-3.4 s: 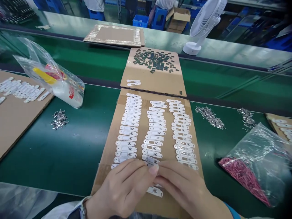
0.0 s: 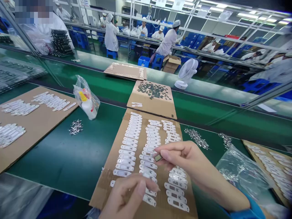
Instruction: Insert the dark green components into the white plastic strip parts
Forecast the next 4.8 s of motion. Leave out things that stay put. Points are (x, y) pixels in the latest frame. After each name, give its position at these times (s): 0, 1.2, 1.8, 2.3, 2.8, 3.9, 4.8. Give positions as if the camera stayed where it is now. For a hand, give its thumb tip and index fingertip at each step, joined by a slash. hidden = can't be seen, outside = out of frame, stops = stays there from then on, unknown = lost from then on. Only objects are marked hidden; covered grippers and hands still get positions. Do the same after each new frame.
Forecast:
small dark green component: (158, 158) (150, 190) (149, 152) (149, 152) (149, 153) (148, 153) hidden
left hand: (143, 179)/(156, 187) (146, 192)/(150, 179) (150, 180)/(146, 155) (151, 182)/(146, 155) (151, 181)/(146, 156) (151, 183)/(146, 156) (114, 190)/(108, 159)
right hand: (160, 151)/(153, 152) (158, 181)/(154, 177) (152, 154)/(150, 150) (154, 154)/(152, 149) (155, 155)/(152, 152) (153, 161)/(149, 154) (185, 190)/(192, 166)

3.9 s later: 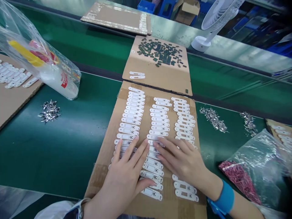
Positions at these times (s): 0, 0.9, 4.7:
cardboard sheet with white strips: (153, 144) (151, 141) (142, 134)
left hand: (157, 181)/(150, 146) (110, 190)/(96, 160) unknown
right hand: (160, 153)/(154, 145) (198, 186)/(214, 162) (158, 78)/(159, 79)

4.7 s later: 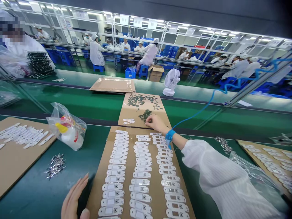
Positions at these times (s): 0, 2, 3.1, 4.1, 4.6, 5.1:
small dark green component: hidden hidden hidden (148, 124) (155, 127) (159, 127)
right hand: (144, 121)/(145, 121) (159, 132)/(159, 133) (161, 131)/(157, 131) (149, 124)/(150, 126) (157, 126)/(158, 135) (161, 130)/(159, 130)

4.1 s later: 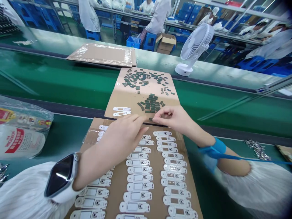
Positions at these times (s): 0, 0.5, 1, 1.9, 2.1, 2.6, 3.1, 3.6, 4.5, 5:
small dark green component: (151, 119) (167, 140) (172, 131) (162, 133) stops
small dark green component: hidden hidden hidden (160, 115) (160, 115) (160, 115) (159, 115) (162, 139) (167, 139) (168, 139)
left hand: (146, 127)/(146, 122) (166, 133)/(160, 150) (161, 141)/(162, 133) (159, 156)/(161, 140) (159, 155)/(161, 139) (158, 156)/(162, 139) (156, 148)/(159, 133) (160, 131)/(153, 145) (163, 143)/(163, 144) (159, 158)/(160, 143)
right hand: (152, 119)/(154, 121) (173, 137)/(171, 151) (175, 137)/(171, 135) (169, 139)/(166, 137) (170, 139)/(166, 136) (174, 148)/(168, 141) (159, 115)/(161, 115) (163, 142)/(162, 139) (174, 147)/(169, 144) (174, 147)/(171, 144)

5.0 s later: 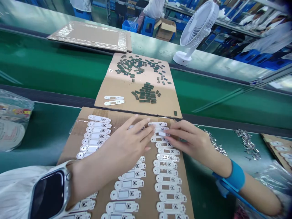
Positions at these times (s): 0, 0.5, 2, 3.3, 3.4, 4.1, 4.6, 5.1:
small dark green component: hidden hidden hidden (153, 128) (154, 129) (162, 131) (159, 139) (158, 139)
left hand: (152, 147)/(154, 132) (150, 150)/(155, 133) (149, 150)/(155, 133) (155, 121)/(149, 141) (154, 121)/(149, 143) (139, 143)/(152, 135) (137, 154)/(152, 142) (135, 153)/(153, 141)
right hand: (168, 137)/(165, 134) (164, 135)/(162, 133) (168, 140)/(162, 138) (163, 122)/(159, 127) (163, 125)/(160, 135) (169, 132)/(165, 130) (165, 140)/(163, 137) (164, 140)/(161, 138)

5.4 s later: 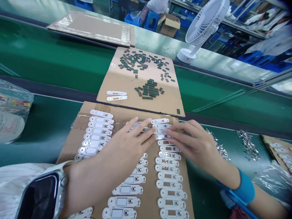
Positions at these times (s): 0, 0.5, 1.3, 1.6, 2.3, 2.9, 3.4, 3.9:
small dark green component: hidden (150, 98) (150, 97) (151, 105) (160, 124) hidden hidden (171, 145)
left hand: (131, 150)/(155, 138) (130, 151)/(154, 138) (134, 135)/(151, 127) (144, 107)/(137, 118) (157, 116)/(147, 137) (174, 122)/(179, 125) (182, 145)/(198, 154) (145, 154)/(161, 145)
right hand: (169, 137)/(165, 133) (176, 145)/(165, 138) (148, 99)/(151, 99) (152, 107)/(154, 105) (164, 132)/(163, 119) (161, 121)/(157, 126) (173, 135)/(164, 135) (177, 144)/(173, 143)

